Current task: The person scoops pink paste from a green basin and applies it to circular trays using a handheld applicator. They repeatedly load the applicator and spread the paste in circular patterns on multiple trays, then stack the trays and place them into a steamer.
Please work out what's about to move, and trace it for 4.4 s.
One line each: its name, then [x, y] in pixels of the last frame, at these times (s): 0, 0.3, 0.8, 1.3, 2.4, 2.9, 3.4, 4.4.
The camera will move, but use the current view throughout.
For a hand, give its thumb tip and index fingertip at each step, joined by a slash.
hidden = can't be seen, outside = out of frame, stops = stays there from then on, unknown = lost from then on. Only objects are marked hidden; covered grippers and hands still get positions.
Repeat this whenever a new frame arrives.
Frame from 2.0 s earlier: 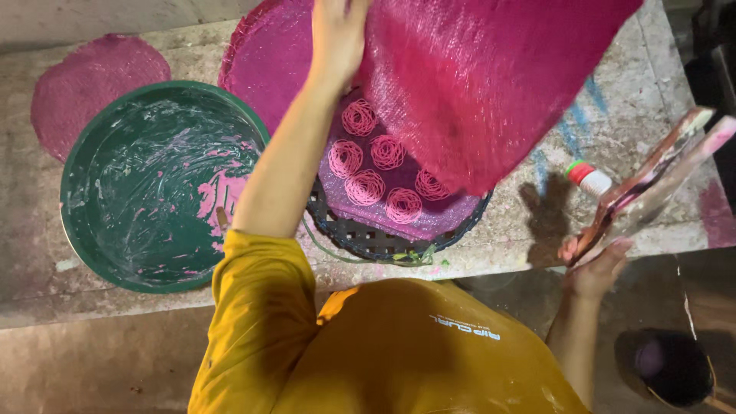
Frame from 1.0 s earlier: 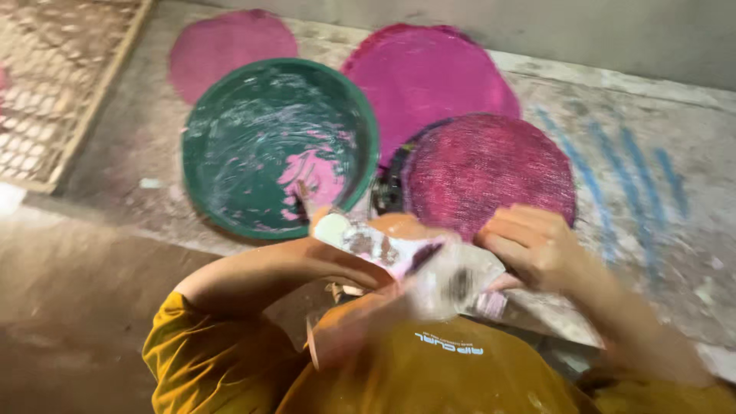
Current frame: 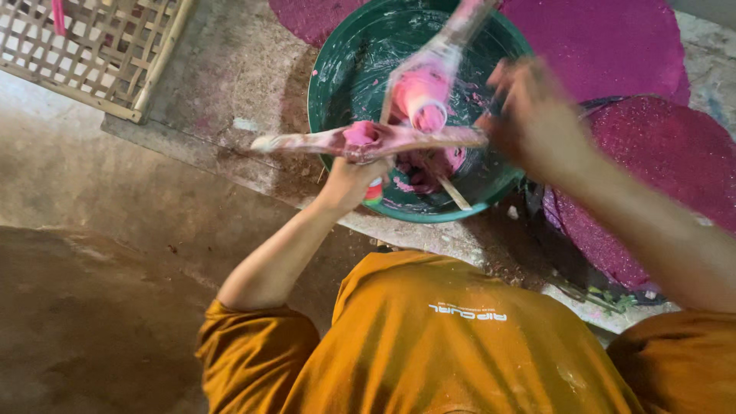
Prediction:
wooden paste press: [385, 129] [368, 134] [367, 144] [368, 141] [368, 140] [351, 120] [416, 144] [356, 103]
wooden spatula stick: [449, 187] [454, 149] [461, 149] [462, 132] [448, 162] [470, 145] [460, 134] [434, 108]
left hand: [392, 164]/[395, 155] [385, 145]/[372, 125] [387, 150]/[374, 132] [388, 149]/[374, 131] [394, 147]/[376, 126] [374, 123]/[354, 95] [429, 172]/[430, 132] [377, 121]/[359, 90]
right hand: [480, 136]/[496, 110] [483, 162]/[485, 151] [490, 166]/[477, 149] [485, 153]/[481, 149] [483, 169]/[479, 165] [497, 155]/[493, 147] [454, 163]/[455, 154] [479, 136]/[464, 112]

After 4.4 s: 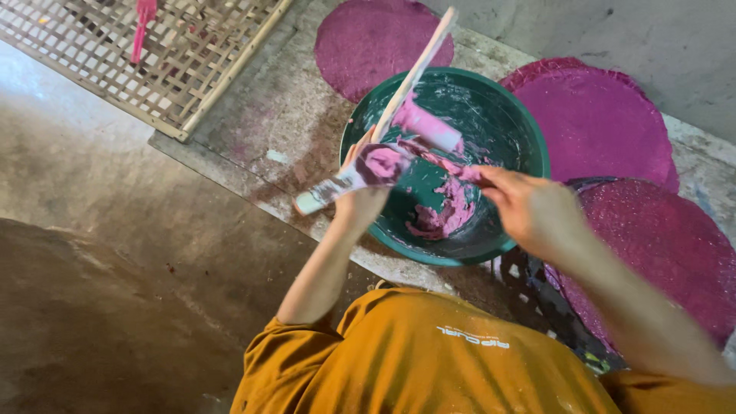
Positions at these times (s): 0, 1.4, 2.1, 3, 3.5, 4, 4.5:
wooden paste press: [385, 155] [622, 281] [731, 351] [654, 303] [668, 303] [658, 286] [713, 280]
wooden spatula stick: [454, 168] [464, 226] stops
left hand: [401, 173]/[390, 145] [539, 313]/[562, 296] [714, 385]/[734, 361] [588, 209]/[602, 217] [597, 206]/[611, 215] [581, 225]/[599, 244] [577, 289]/[609, 278]
right hand: [492, 197]/[480, 175] outside/[728, 217] outside [705, 347]/[661, 377] [710, 343]/[684, 377] [707, 327]/[676, 341] outside/[690, 322]

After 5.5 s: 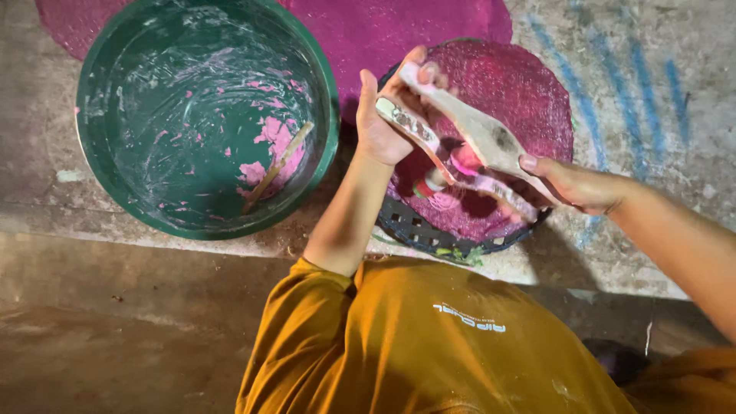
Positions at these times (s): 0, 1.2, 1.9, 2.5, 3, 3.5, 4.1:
wooden paste press: [481, 144] [459, 95] [468, 103] [464, 58] [469, 44] [479, 13] [497, 106]
left hand: [361, 70]/[415, 61] [363, 38]/[407, 42] [364, 49]/[407, 37] outside/[383, 10] outside [408, 43]/[417, 46] [404, 32]/[429, 61]
right hand: [525, 153]/[506, 194] [501, 113]/[499, 135] [521, 109]/[505, 153] [499, 71]/[505, 99] [509, 59]/[511, 85] [517, 43]/[514, 72] [533, 122]/[537, 150]

